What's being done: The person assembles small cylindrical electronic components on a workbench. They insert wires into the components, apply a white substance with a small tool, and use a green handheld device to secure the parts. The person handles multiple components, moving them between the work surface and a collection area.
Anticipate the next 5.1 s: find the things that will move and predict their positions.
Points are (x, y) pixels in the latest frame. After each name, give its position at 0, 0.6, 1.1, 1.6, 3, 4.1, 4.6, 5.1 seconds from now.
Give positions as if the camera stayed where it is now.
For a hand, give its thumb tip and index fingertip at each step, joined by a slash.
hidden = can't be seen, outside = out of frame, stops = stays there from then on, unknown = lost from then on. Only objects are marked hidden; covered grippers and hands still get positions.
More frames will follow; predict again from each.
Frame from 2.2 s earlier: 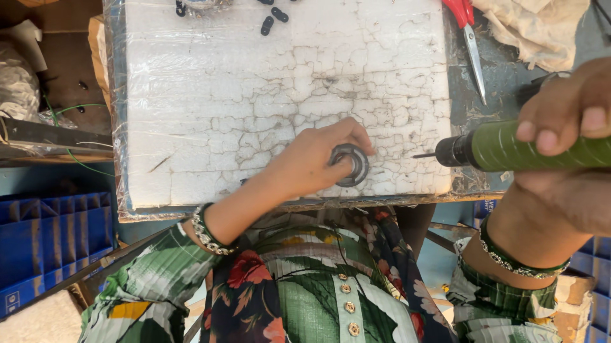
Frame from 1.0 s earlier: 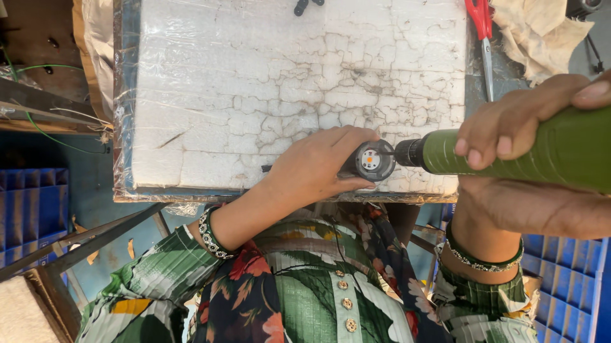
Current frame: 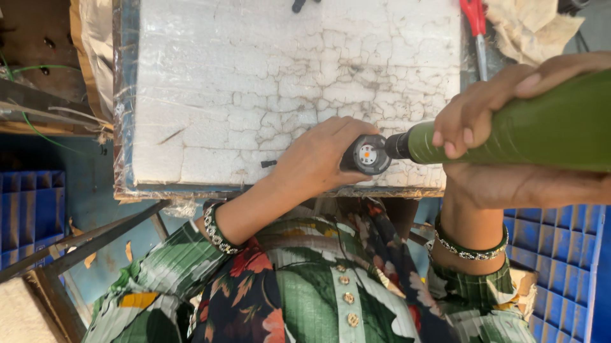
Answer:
green electric screwdriver: (506, 133) (507, 146) (510, 131) (532, 126) (518, 92) (599, 62) outside outside
black finned lamp housing with wire: (367, 155) (366, 155) (366, 153) (367, 153) (368, 153) (369, 151) (373, 92) (404, 125)
left hand: (364, 179)/(371, 133) (363, 179)/(372, 131) (367, 178)/(373, 130) (367, 176)/(372, 130) (367, 177)/(374, 129) (369, 177)/(382, 125) (390, 124)/(387, 53) (395, 151)/(421, 110)
right hand: outside/(526, 93) outside/(533, 105) outside/(513, 101) outside/(551, 81) outside/(521, 72) outside/(602, 24) unknown

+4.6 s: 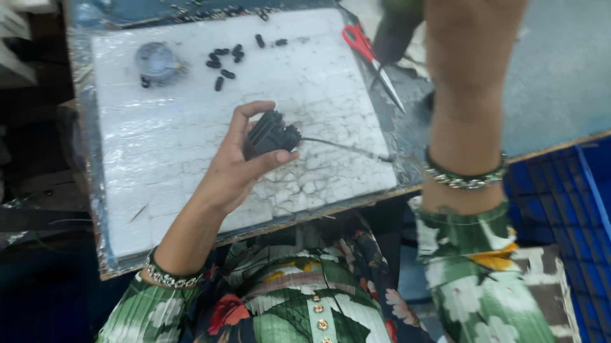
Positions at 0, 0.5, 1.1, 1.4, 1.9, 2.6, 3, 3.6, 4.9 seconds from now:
green electric screwdriver: (386, 25) outside hidden hidden hidden outside stops
black finned lamp housing with wire: (273, 136) (322, 152) (330, 167) (331, 171) (326, 166) (329, 172) stops
black finned lamp housing with wire: hidden hidden outside outside outside (269, 107) (285, 127) stops
left hand: (289, 155)/(274, 108) (320, 174)/(329, 138) (334, 198)/(338, 150) (329, 201)/(341, 150) (330, 175)/(335, 131) (304, 131)/(293, 96) (302, 160)/(302, 103) (300, 162)/(304, 113) (304, 163)/(308, 117)

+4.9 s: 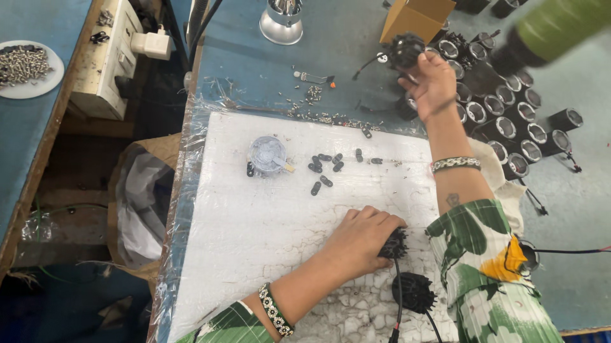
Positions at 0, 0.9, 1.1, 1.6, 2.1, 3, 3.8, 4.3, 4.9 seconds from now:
black finned lamp housing with wire: (392, 243) (397, 238) (402, 245) (408, 248) (401, 245) (392, 247) stops
black finned lamp housing with wire: (406, 50) (415, 106) stops
small black plastic clip: (359, 154) (359, 154) (359, 154) (359, 154) (359, 154) (359, 154) (364, 151) (408, 249) (399, 247)
left hand: (388, 267)/(402, 226) (404, 239)/(399, 213) (401, 231)/(395, 216) (407, 258)/(403, 248) (408, 243)/(397, 232) (384, 280)/(392, 232) (385, 276)/(385, 235) (394, 270)/(386, 229) (396, 273)/(390, 229)
right hand: (420, 57)/(416, 52) (430, 215)/(428, 202) (414, 246)/(414, 211) (400, 270)/(402, 226) (400, 265)/(403, 232) (404, 250)/(404, 225) (371, 158)/(373, 152) (410, 251)/(412, 249) (416, 253)/(403, 248)

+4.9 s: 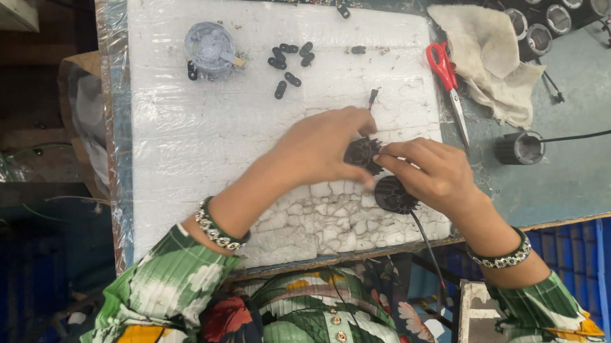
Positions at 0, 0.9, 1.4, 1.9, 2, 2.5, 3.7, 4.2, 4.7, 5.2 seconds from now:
left hand: (371, 185)/(366, 135) (368, 161)/(364, 154) stops
right hand: (397, 162)/(381, 156) (418, 117)/(420, 108) (399, 69)/(400, 60) (409, 8)/outside outside outside outside (408, 9)/outside outside (420, 3)/outside

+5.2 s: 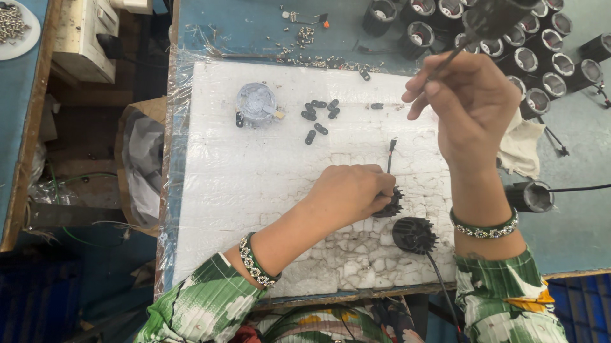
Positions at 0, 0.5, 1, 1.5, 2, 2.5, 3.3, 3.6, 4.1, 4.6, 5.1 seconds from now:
green electric screwdriver: (496, 17) outside (453, 1) outside outside hidden hidden hidden hidden hidden hidden
black finned lamp housing with wire: (389, 202) (389, 201) (388, 202) (389, 202) (390, 203) (390, 200) (377, 194) (369, 199) (371, 195) (385, 200) (390, 206)
left hand: (387, 201)/(383, 194) (388, 200)/(383, 194) (386, 200)/(382, 193) (387, 200)/(382, 193) (388, 202)/(385, 194) (388, 200)/(385, 192) (371, 215)/(372, 183) (363, 215)/(367, 191) (366, 198)/(363, 188) (386, 201)/(381, 191) (391, 206)/(383, 197)
right hand: (431, 81)/(432, 67) (445, 46)/(450, 29) (402, 67)/(400, 51) (406, 61)/(410, 52) (440, 37)/(430, 34) (595, 210)/(582, 200) (381, 237)/(386, 229) (385, 233)/(391, 223) (394, 237)/(399, 222) (404, 300)/(407, 297) outside

